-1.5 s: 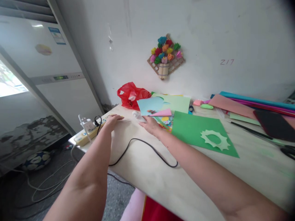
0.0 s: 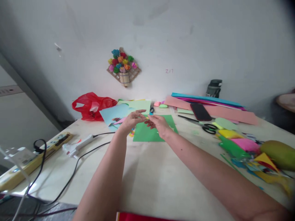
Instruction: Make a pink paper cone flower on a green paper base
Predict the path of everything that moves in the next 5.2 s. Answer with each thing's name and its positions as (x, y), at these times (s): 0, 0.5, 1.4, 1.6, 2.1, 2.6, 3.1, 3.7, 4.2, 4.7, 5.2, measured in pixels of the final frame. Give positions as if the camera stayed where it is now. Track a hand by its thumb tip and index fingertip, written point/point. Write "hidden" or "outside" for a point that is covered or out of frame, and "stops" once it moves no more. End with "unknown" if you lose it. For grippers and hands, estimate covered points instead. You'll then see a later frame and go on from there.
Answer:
black pen: (188, 118) (188, 118) (188, 118) (188, 118) (188, 118) (185, 109) (179, 109) (181, 112) (178, 117) (177, 114) (176, 115)
left hand: (145, 120)/(145, 121) (160, 120)/(160, 120) (175, 137)/(174, 129) (174, 136)/(174, 129) (174, 136)/(175, 130) (174, 135)/(175, 131) (174, 136)/(174, 124) (174, 136)/(174, 132) stops
right hand: (148, 115)/(147, 119) (160, 117)/(158, 117) (184, 110)/(185, 116) (186, 111)/(187, 115) (194, 115)/(193, 116) (187, 113)/(184, 108) (176, 110)/(173, 109) (173, 114)/(173, 115) (169, 119)/(169, 119) (169, 117)/(169, 120) (168, 119)/(169, 122)

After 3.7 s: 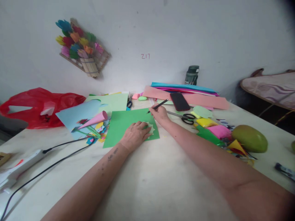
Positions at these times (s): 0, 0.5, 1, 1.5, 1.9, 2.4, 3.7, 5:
black pen: (158, 106) (154, 111) (153, 108) (152, 109) (150, 109) (150, 109) (151, 108) (153, 108)
right hand: (150, 108)/(150, 109) (146, 115)/(147, 115) (146, 112)/(147, 115) (145, 115)/(146, 117) (145, 115)/(146, 118) (144, 115)/(145, 118) (144, 115)/(146, 117) (147, 115)/(147, 116)

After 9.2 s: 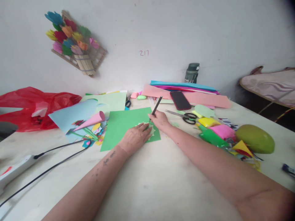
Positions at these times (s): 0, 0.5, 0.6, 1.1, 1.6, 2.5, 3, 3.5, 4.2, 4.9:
right hand: (149, 114)/(150, 117) (150, 113)/(152, 116) (150, 114)/(152, 117) (150, 115)/(151, 117) (149, 115)/(151, 118) (150, 116)/(152, 118) (151, 116)/(152, 118) (152, 116)/(153, 118) (154, 115)/(155, 117) (153, 121)/(155, 122)

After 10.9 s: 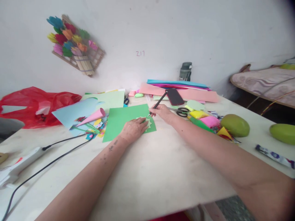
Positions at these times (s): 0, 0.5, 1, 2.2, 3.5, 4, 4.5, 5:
black pen: (157, 104) (160, 114) (156, 117) (156, 115) (158, 114) (159, 113) (160, 113) (155, 117)
right hand: (148, 110)/(151, 112) (150, 123)/(152, 123) (148, 126)/(149, 126) (148, 125)/(148, 125) (150, 123)/(151, 124) (151, 123)/(151, 124) (149, 121)/(150, 123) (146, 126)/(146, 126)

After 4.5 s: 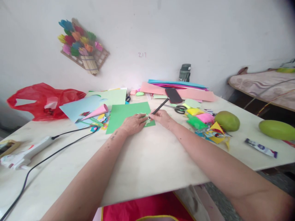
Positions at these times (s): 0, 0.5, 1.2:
black pen: (159, 108) (154, 112) (152, 113)
right hand: (149, 116)/(150, 117) (146, 120)/(146, 120) (143, 122)/(143, 122)

